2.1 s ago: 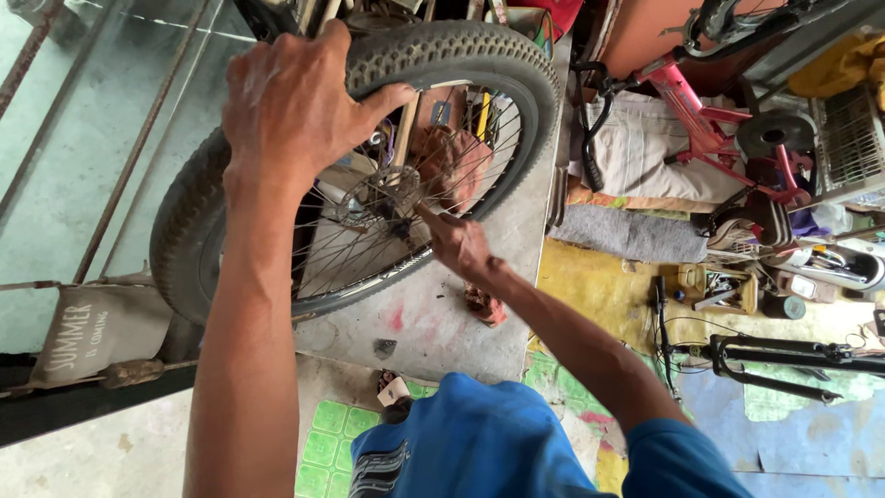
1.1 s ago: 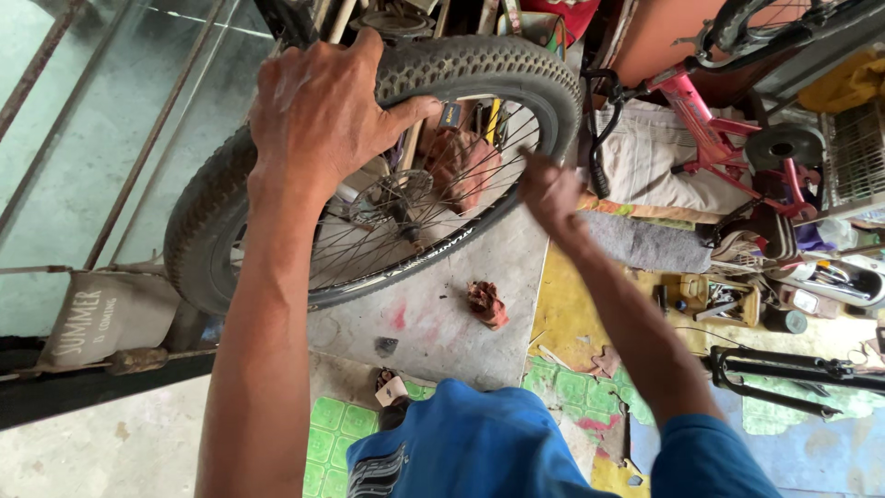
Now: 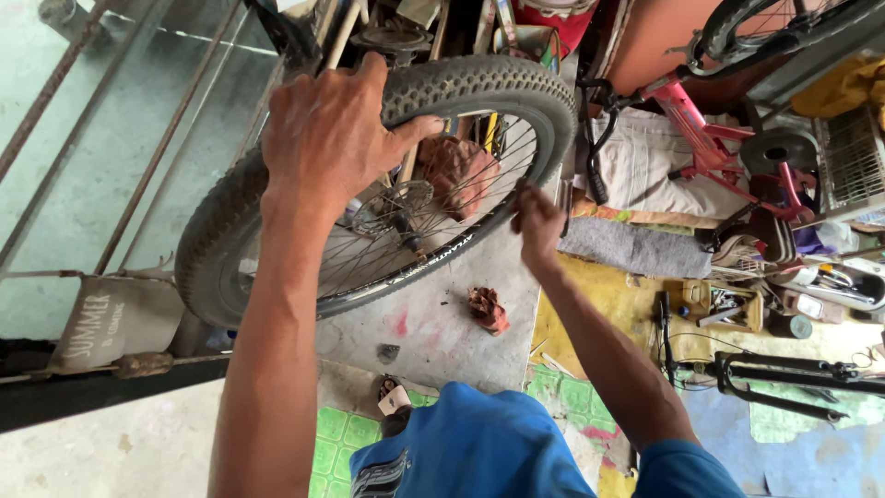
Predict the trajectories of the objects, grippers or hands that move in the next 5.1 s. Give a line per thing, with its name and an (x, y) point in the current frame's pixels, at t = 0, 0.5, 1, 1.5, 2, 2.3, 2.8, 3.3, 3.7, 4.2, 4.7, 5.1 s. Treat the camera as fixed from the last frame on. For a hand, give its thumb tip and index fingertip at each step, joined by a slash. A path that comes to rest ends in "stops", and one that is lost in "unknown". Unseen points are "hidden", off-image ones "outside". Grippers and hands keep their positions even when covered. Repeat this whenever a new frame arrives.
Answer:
black bicycle wheel with knobby tire: (380, 196) (376, 209) (415, 193) (386, 195) (391, 190) (387, 191) stops
small brown scrap of sandpaper: (521, 187) (523, 159) (522, 150) (520, 140) (518, 129) (477, 165) (449, 198) (445, 197) (443, 196) (441, 200) (440, 205) (439, 208)
left hand: (433, 127)/(370, 87) (430, 141)/(364, 96) (293, 225)/(258, 196) (436, 116)/(367, 74) (459, 105)/(387, 87) (456, 107)/(383, 88) (456, 103)/(384, 81) (453, 99)/(381, 81) (450, 100)/(377, 81) (441, 98)/(370, 83) (446, 97)/(372, 81) (451, 95)/(381, 68)
right hand: (529, 191)/(521, 179) (533, 159)/(522, 156) (526, 122)/(513, 125) (465, 137)/(450, 127) (530, 136)/(524, 124) (485, 166)/(481, 159) (456, 196)/(450, 195) (466, 183)/(457, 186) (445, 199)/(436, 202) (472, 164)/(461, 164) (456, 191)/(446, 193) (443, 214)/(437, 208)

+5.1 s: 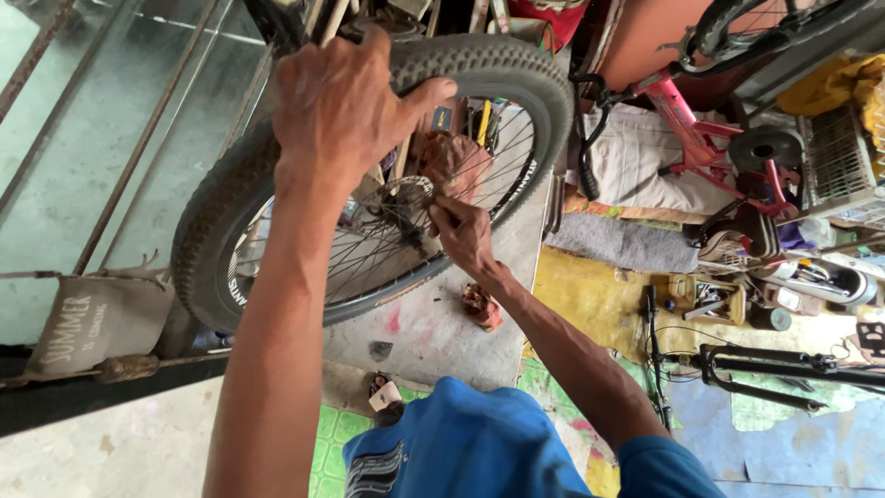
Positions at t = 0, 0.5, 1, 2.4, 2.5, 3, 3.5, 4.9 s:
small brown scrap of sandpaper: (431, 203) (424, 215) (443, 200) (457, 206) (454, 208) (437, 218) (430, 218) (475, 196)
left hand: (448, 88)/(375, 59) (452, 90)/(375, 70) (457, 93)/(381, 83) (469, 93)/(400, 55) (473, 94)/(407, 43) unknown
right hand: (436, 209)/(429, 203) (430, 221)/(427, 215) (463, 216)/(446, 205) (494, 205)/(493, 199) (508, 188)/(505, 180) (465, 241)/(440, 211) (449, 246)/(431, 216) (485, 202)/(477, 176)

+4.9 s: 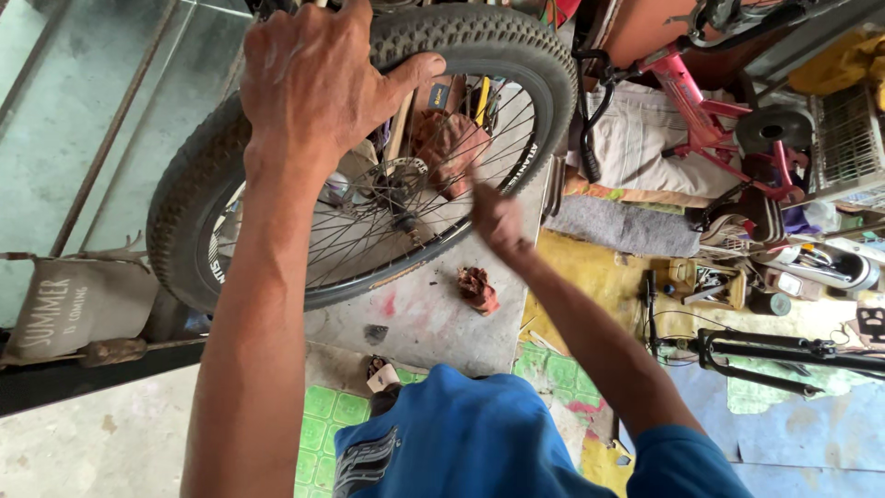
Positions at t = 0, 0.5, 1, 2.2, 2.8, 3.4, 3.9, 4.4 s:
small brown scrap of sandpaper: (473, 177) (468, 170) (464, 176) (438, 200) (428, 206) (508, 121) (518, 108) (493, 140)
right hand: (483, 184)/(475, 156) (484, 178)/(471, 159) (485, 190)/(472, 169) (440, 201)/(431, 200) (436, 212)/(429, 213) (518, 142)/(501, 119) (526, 132)/(520, 137) (489, 159)/(506, 151)

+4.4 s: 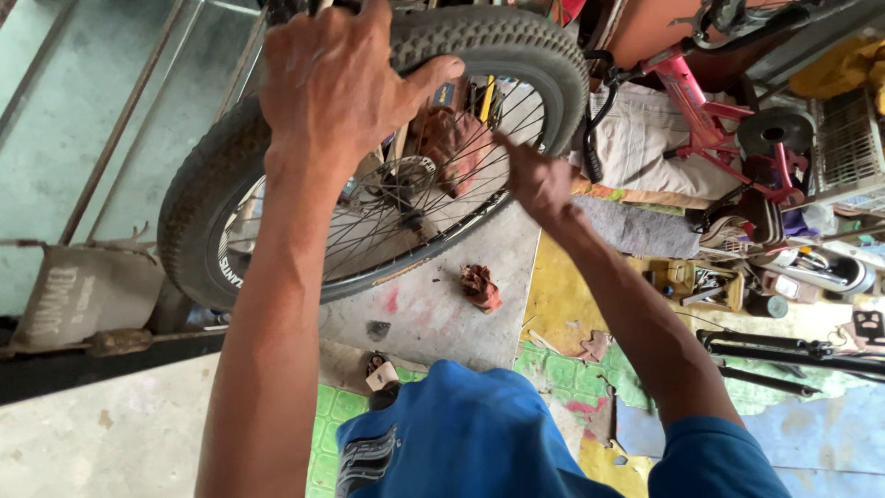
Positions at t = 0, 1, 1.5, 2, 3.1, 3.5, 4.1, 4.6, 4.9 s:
small brown scrap of sandpaper: (498, 138) (454, 194) (443, 192) (494, 157) (526, 136) (462, 180) (503, 152) (495, 151) (476, 159)
left hand: (453, 65)/(377, 5) (441, 67)/outside (439, 68)/outside (436, 73)/outside (437, 87)/(348, 62) (446, 75)/(361, 24) (442, 79)/(356, 44) (440, 68)/(360, 19) (442, 70)/(361, 40)
right hand: (494, 157)/(510, 149) (462, 204)/(455, 189) (444, 199)/(437, 193) (501, 165)/(491, 164) (532, 134)/(523, 136) (468, 174)/(460, 182) (509, 152)/(501, 156) (502, 163)/(483, 150) (476, 168)/(488, 180)

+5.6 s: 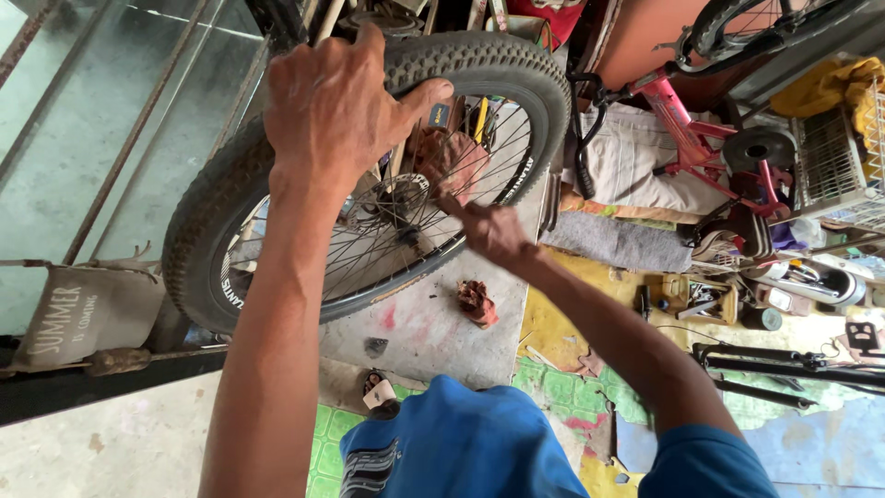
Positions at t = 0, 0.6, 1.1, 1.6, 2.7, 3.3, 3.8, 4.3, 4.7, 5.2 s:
black bicycle wheel with knobby tire: (372, 187) (367, 183) (365, 179) (367, 180) (378, 186) (382, 186) stops
small brown scrap of sandpaper: (445, 202) (467, 191) (442, 200) (432, 200) (501, 162) (529, 141) (537, 160) (474, 195) (467, 199) (465, 202)
left hand: (445, 90)/(367, 48) (426, 87)/(348, 58) (413, 80)/(338, 56) (423, 82)/(344, 62) (449, 96)/(371, 65) (458, 98)/(381, 63) (448, 98)/(367, 71) (454, 95)/(375, 61) (469, 96)/(396, 55) (463, 94)/(391, 59)
right hand: (455, 208)/(466, 212) (479, 194)/(455, 179) (464, 203)/(444, 197) (454, 210)/(434, 203) (491, 168)/(528, 169) (535, 151)/(525, 153) (537, 180)/(528, 162) (493, 200)/(480, 182) (481, 213)/(469, 191) (482, 215)/(469, 191)

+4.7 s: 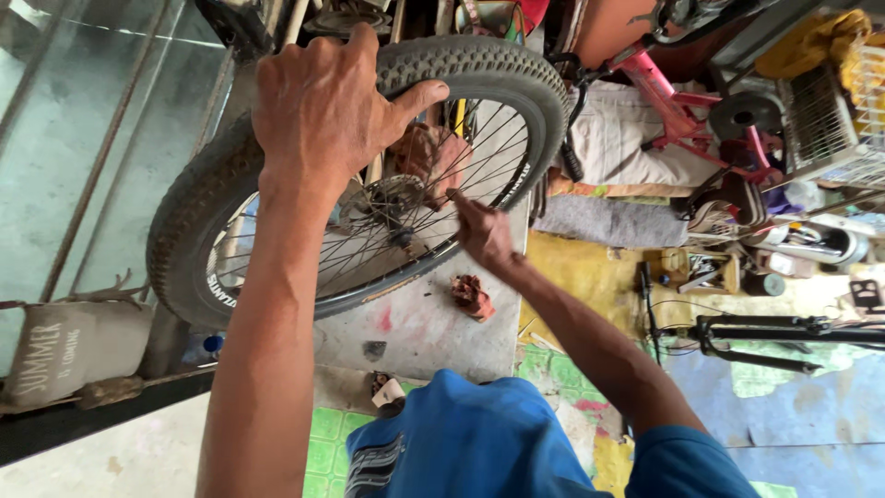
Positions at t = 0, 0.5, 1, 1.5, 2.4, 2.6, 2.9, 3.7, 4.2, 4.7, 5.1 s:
black bicycle wheel with knobby tire: (365, 187) (359, 186) (358, 187) (364, 189) (355, 189) (356, 186) (358, 187) (357, 186) (349, 186) stops
small brown scrap of sandpaper: (452, 194) (451, 197) (482, 178) (500, 168) (479, 176) (500, 164) (481, 177) (474, 179) (484, 190) (476, 217) (468, 220)
left hand: (436, 92)/(358, 56) (429, 91)/(353, 61) (427, 94)/(349, 70) (440, 97)/(360, 69) (420, 94)/(343, 75) (421, 92)/(345, 72) (427, 92)/(350, 72) (429, 92)/(354, 54) (412, 87)/(333, 29) (395, 81)/(316, 21) (392, 85)/(315, 14)
right hand: (468, 206)/(454, 185) (470, 208)/(453, 185) (498, 182)/(481, 179) (507, 182)/(490, 167) (489, 182)/(471, 177) (509, 166)/(492, 162) (491, 181)/(474, 172) (477, 187)/(465, 185) (500, 198)/(482, 187) (500, 215)/(491, 215) (494, 209)/(482, 211)

